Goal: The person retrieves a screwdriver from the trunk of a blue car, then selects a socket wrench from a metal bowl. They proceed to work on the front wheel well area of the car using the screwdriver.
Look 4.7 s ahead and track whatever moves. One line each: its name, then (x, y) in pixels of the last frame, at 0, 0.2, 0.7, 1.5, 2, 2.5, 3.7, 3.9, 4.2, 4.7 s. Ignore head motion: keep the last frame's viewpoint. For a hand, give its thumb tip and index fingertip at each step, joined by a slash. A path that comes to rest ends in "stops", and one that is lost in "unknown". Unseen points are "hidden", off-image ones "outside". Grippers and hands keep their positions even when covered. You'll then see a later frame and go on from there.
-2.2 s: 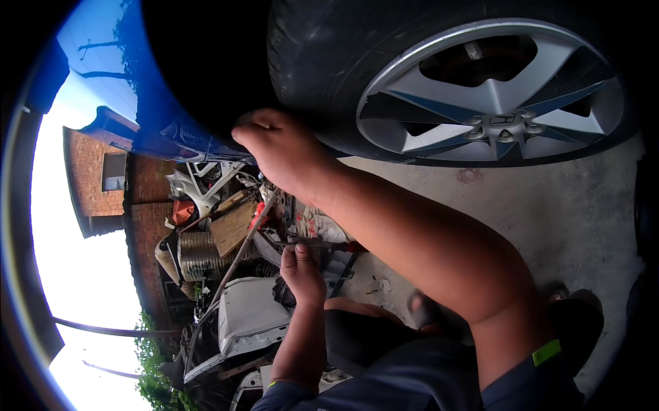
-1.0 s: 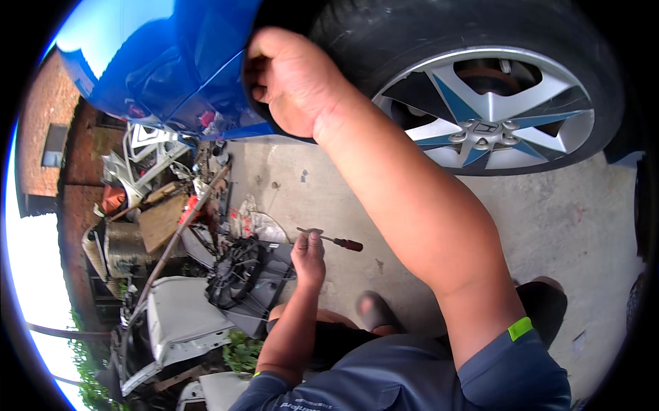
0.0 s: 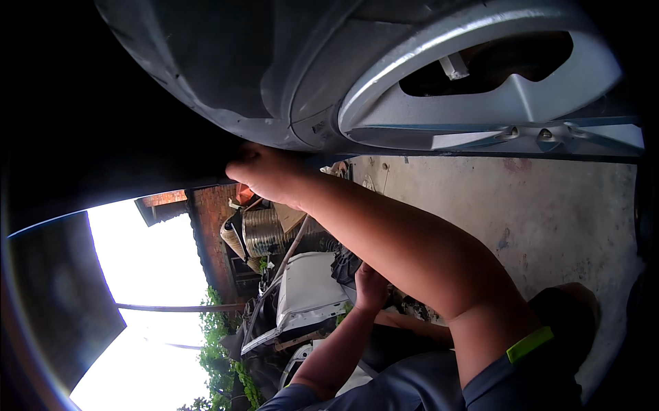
red and black handled screwdriver: hidden hidden hidden (339, 265) (259, 239) (263, 225) (242, 211) (254, 218) (251, 218) (248, 215)
left hand: (388, 262)/(390, 254) (388, 264)/(388, 253) (390, 268)/(390, 255) (311, 237)/(320, 241) (229, 201)/(234, 205) (233, 183)/(223, 178) (232, 181)/(225, 184) (232, 187)/(224, 189) stops
right hand: (229, 173)/(236, 176) (229, 172)/(235, 176) (238, 171)/(243, 170) (254, 167)/(252, 167) (239, 169)/(237, 172) (234, 169)/(226, 177) (250, 185)/(240, 179) (241, 166)/(237, 161) (230, 155)/(232, 153) (224, 168)/(226, 165)

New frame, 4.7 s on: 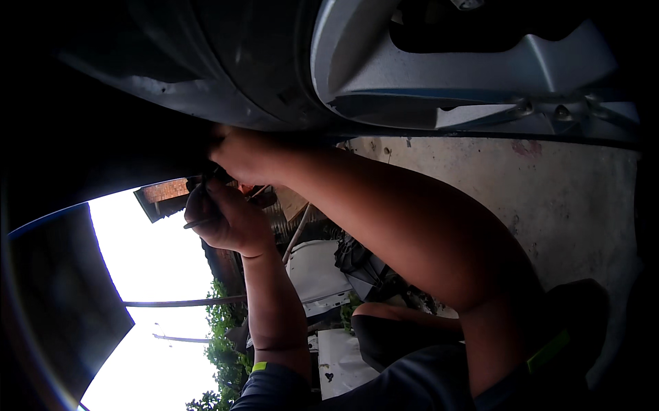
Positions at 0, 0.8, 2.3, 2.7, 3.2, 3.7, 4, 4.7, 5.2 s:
red and black handled screwdriver: (235, 208) (234, 213) (226, 218) (222, 217) (222, 213) (221, 212) (221, 213) (225, 214) (223, 218)
right hand: (207, 159)/(211, 156) (206, 150)/(207, 153) (213, 152)/(214, 164) (204, 150)/(216, 159) (205, 150)/(213, 141) (205, 149)/(213, 146) (205, 151)/(212, 146) (205, 144)/(209, 140) (203, 145)/(209, 146)

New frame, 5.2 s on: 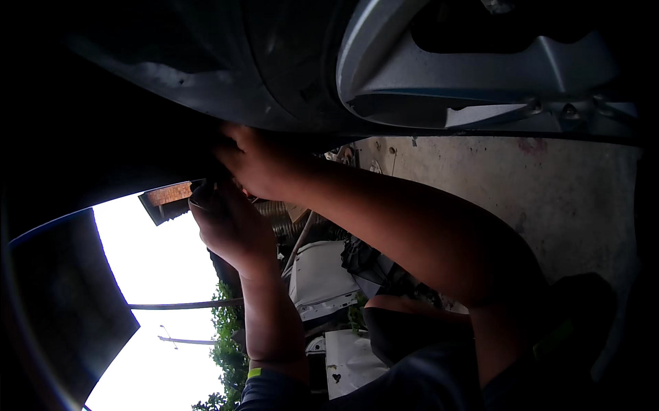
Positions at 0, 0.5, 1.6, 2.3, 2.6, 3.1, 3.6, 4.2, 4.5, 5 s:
red and black handled screwdriver: (233, 221) (230, 223) (234, 218) (234, 218) (235, 223) (237, 214) (259, 214) (258, 218) (259, 211) (265, 216)
left hand: (225, 182)/(216, 181) (223, 181)/(211, 181) (227, 172)/(219, 178) (223, 173)/(220, 177) (220, 177)/(212, 177) (221, 170)/(219, 167) (207, 179)/(225, 171) (208, 178)/(223, 175) (205, 174)/(223, 164) (213, 185)/(231, 171)
right hand: (211, 146)/(217, 147) (210, 155)/(219, 151) (215, 153)/(221, 153) (217, 156)/(223, 160) (218, 158)/(223, 162) (217, 161)/(224, 165) (222, 156)/(221, 160) (223, 164)/(229, 172) (220, 158)/(222, 166) (225, 156)/(227, 159)

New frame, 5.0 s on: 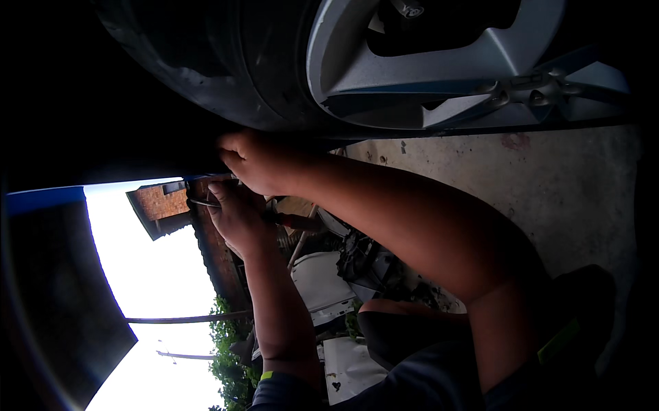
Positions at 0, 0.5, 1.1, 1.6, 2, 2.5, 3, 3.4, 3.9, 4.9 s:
red and black handled screwdriver: (259, 215) (361, 269) (423, 250) (345, 239) (373, 235) (370, 220) (364, 216) (355, 217) (342, 194) (313, 153)
left hand: (212, 185)/(228, 174) (328, 225)/(339, 222) (401, 215)/(423, 206) (311, 209)/(322, 210) (317, 210)/(322, 202) (311, 204)/(316, 197) (300, 198)/(306, 192) (287, 197)/(294, 191) (249, 184)/(255, 174) (241, 165)/(247, 147)
right hand: (223, 157)/(224, 161) (307, 205)/(308, 195) (382, 223)/(395, 201) (368, 251)/(375, 243) (395, 247)/(399, 236) (400, 241)/(399, 230) (397, 237)/(395, 225) (395, 239)/(395, 227) (391, 212)/(383, 190) (359, 161)/(353, 142)

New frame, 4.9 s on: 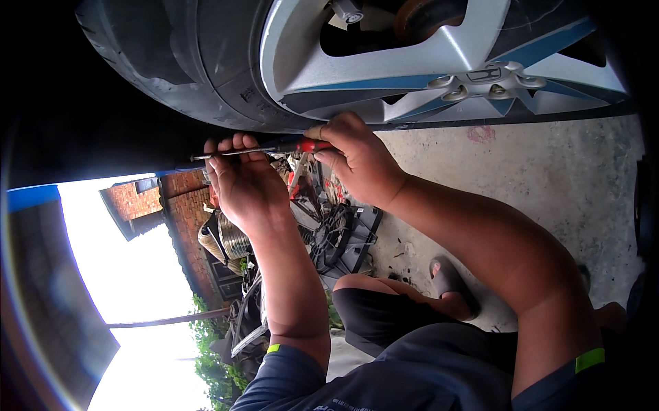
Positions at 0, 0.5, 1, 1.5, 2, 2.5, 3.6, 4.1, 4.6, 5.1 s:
left hand: (209, 162)/(215, 144) (208, 162)/(211, 144) (211, 160)/(219, 146) (218, 151)/(233, 151) (216, 151)/(231, 160) (211, 149)/(234, 157) (222, 148)/(236, 173) (218, 150)/(232, 173) (198, 177)/(188, 165) (187, 177)/(181, 165)
right hand: (320, 155)/(314, 137) (319, 157)/(313, 137) (311, 148)/(306, 153) (307, 154)/(298, 156) (309, 143)/(301, 152) (309, 143)/(300, 157) (308, 148)/(301, 159) (309, 145)/(304, 159) (309, 147)/(298, 155) (310, 152)/(300, 153)

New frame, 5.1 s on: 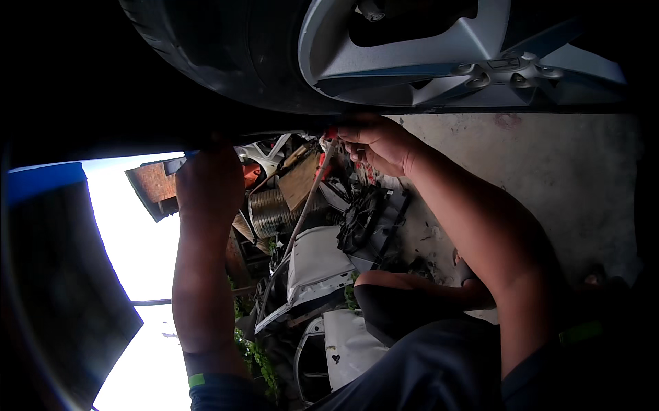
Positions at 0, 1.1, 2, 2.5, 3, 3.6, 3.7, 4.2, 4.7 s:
left hand: (224, 155)/(218, 145) (216, 158)/(210, 131) (213, 157)/(209, 129) (268, 133)/(283, 140) (259, 127)/(271, 147) (251, 128)/(266, 143) (249, 130)/(264, 144) (243, 128)/(264, 138) (242, 128)/(264, 133)

